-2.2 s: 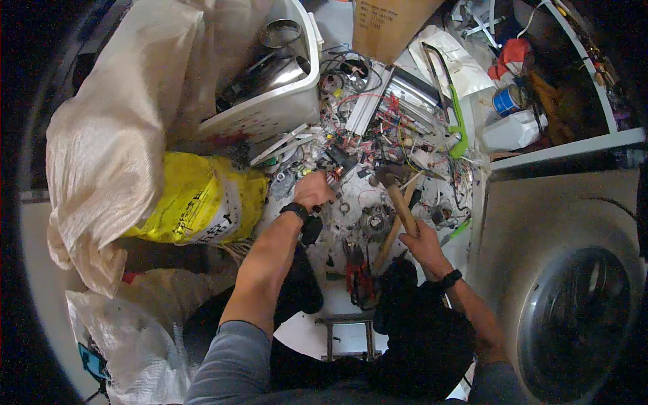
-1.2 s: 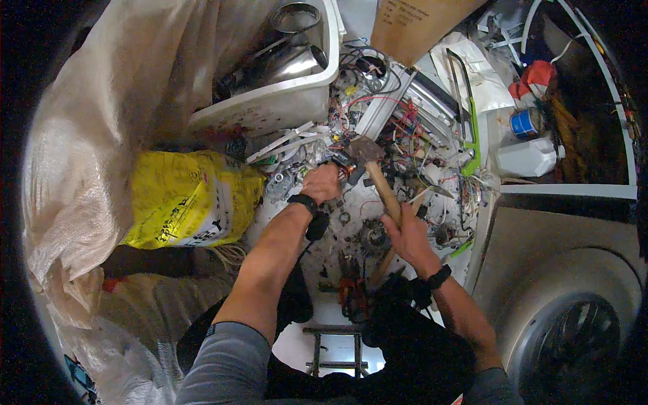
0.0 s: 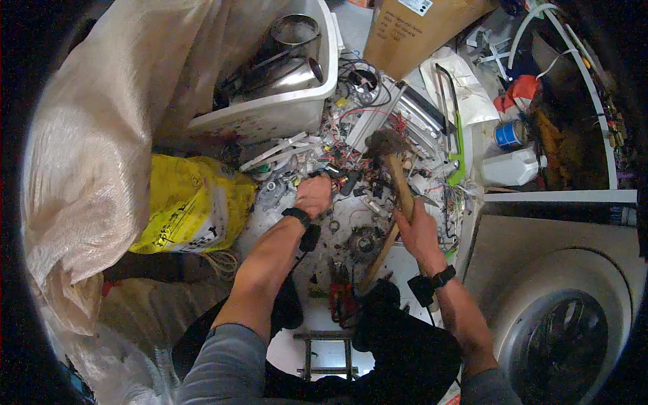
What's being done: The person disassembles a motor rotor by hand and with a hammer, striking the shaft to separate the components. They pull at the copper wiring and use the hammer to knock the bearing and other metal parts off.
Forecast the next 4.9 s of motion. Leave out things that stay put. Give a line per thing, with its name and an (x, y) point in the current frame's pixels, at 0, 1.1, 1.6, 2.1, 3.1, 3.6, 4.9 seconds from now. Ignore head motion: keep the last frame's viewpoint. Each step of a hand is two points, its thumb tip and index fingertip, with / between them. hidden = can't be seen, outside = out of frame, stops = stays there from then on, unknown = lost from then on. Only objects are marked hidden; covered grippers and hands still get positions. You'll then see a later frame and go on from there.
claw hammer with wooden handle: (399, 180) (395, 184) (375, 201) (372, 205) (368, 209) (371, 204) (436, 153)
left hand: (325, 189)/(322, 182) (326, 191)/(323, 186) (336, 209)/(335, 195) (335, 200)/(334, 188) (340, 196)/(334, 187) (330, 201)/(317, 188) (332, 197)/(327, 191)
right hand: (395, 213)/(409, 205) (397, 218)/(414, 206) (382, 230)/(396, 226) (378, 232)/(391, 228) (374, 233)/(385, 226) (372, 233)/(384, 224) (416, 221)/(427, 209)

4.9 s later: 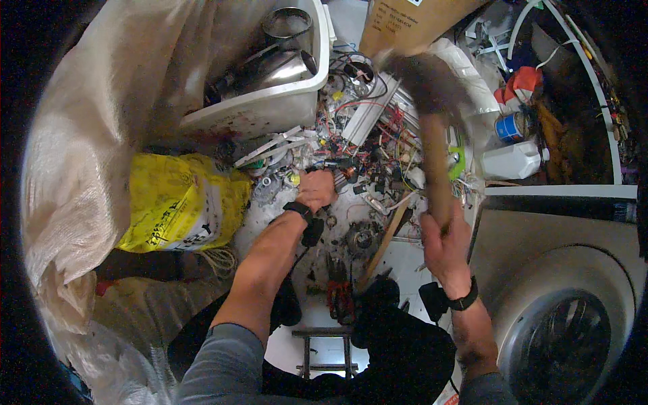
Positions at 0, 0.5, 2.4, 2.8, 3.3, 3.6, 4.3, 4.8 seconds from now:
claw hammer with wooden handle: (435, 147) (396, 202) (393, 198) (497, 138) (431, 161) (483, 159) (404, 262) (401, 272)
motor rotor with copper windings: (337, 178) (336, 180) (355, 176) (349, 177) (348, 177) (344, 176) (353, 189) (356, 302)
left hand: (331, 192)/(326, 186) (327, 190)/(323, 186) (346, 194)/(341, 185) (342, 197)/(334, 187) (342, 195)/(333, 186) (344, 194)/(335, 185) (352, 212)/(346, 192) (373, 340)/(372, 298)
right hand: (414, 217)/(427, 204) (402, 244)/(412, 239) (398, 231)/(411, 230) (447, 203)/(455, 192) (426, 206)/(440, 206) (422, 215)/(437, 201) (396, 294)/(400, 294) (390, 316)/(393, 308)

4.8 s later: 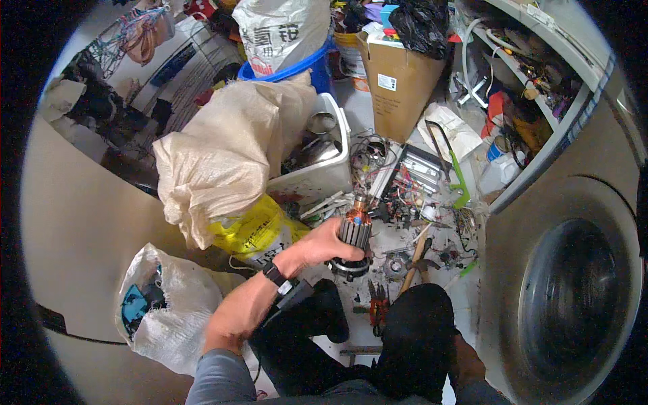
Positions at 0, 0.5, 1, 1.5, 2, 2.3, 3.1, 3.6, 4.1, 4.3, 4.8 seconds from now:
motor rotor with copper windings: (353, 235) (356, 260) (333, 281) (345, 254) (340, 245) (336, 244) (346, 265) (346, 268) (351, 262) (349, 260) (344, 257)
left hand: (364, 256)/(365, 240) (344, 287)/(380, 262) (306, 304)/(358, 292) (364, 280)/(353, 250) (345, 263)/(326, 240) (336, 258)/(321, 238) (352, 288)/(339, 257) (353, 297)/(360, 263) (359, 286)/(352, 259) (357, 282)/(350, 257) (356, 271)/(356, 243)
right hand: (422, 326)/(426, 321) (443, 292)/(446, 285) (353, 238)/(345, 225) (358, 237)/(349, 219) (367, 246)/(357, 224) (363, 249)/(355, 224) (363, 254)/(355, 237) (363, 262)/(350, 244) (374, 254)/(363, 234) (372, 253)/(363, 233) (357, 266)/(349, 245)

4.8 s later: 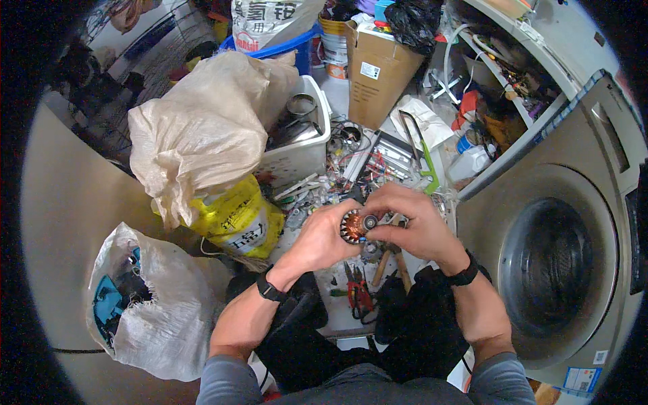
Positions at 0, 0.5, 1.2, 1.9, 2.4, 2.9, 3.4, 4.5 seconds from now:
motor rotor with copper windings: (353, 227) (355, 223) (356, 226) (354, 233) (351, 220) (356, 227) (356, 247) (368, 265)
left hand: (361, 243)/(361, 215) (366, 243)/(365, 216) (363, 243)/(350, 220) (361, 252)/(351, 225) (342, 237)/(337, 211) (358, 246)/(352, 210) (366, 266)/(372, 231) (366, 287)/(382, 251)
right hand: (370, 234)/(366, 213) (361, 236)/(368, 211) (382, 225)/(378, 205) (380, 231)/(373, 209) (367, 229)/(368, 207) (373, 219)/(375, 210) (380, 203)/(381, 224) (389, 249)/(375, 234)

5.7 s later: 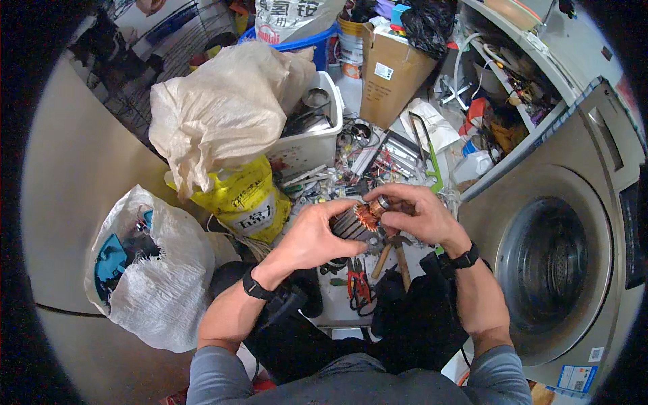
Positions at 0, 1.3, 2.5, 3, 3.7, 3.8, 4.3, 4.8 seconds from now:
motor rotor with copper windings: (353, 225) (362, 227) (363, 232) (361, 222) (348, 213) stops
left hand: (364, 247)/(366, 214) (369, 250)/(373, 210) (366, 248)/(378, 211) (376, 243)/(376, 207) (348, 232)/(344, 198) (346, 233)/(343, 200) (347, 233)/(344, 202) (352, 239)/(349, 206)
right hand: (383, 221)/(369, 201) (382, 226)/(371, 197) (384, 220)/(370, 193) (383, 209)/(375, 193) (363, 220)/(360, 197) (362, 221)/(359, 199) (359, 220)/(358, 198) (364, 221)/(360, 198)

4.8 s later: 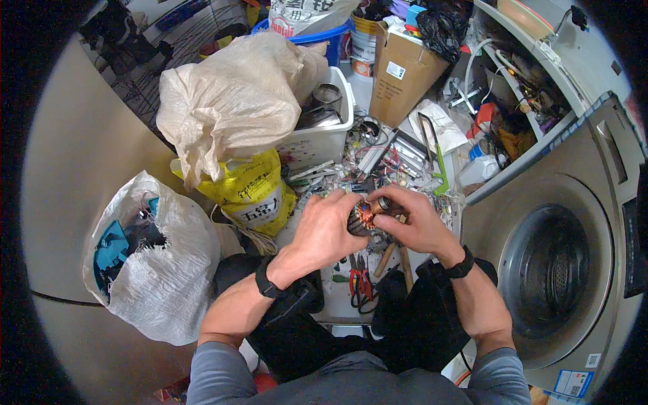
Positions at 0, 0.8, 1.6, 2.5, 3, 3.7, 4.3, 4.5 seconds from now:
motor rotor with copper windings: (360, 217) (358, 213) (364, 224) (395, 236) (393, 232) (364, 268) (338, 279) (354, 283)
left hand: (362, 238)/(361, 206) (359, 228)/(352, 201) (365, 244)/(361, 214) (392, 252)/(405, 235) (399, 254)/(400, 230) (366, 286)/(370, 273) (344, 291)/(335, 283) (354, 294)/(349, 286)
right hand: (376, 222)/(372, 198) (376, 219)/(371, 195) (381, 213)/(376, 202) (418, 214)/(408, 203) (422, 218)/(411, 203) (441, 212)/(439, 201) (435, 303)/(434, 300) (419, 313)/(417, 310)

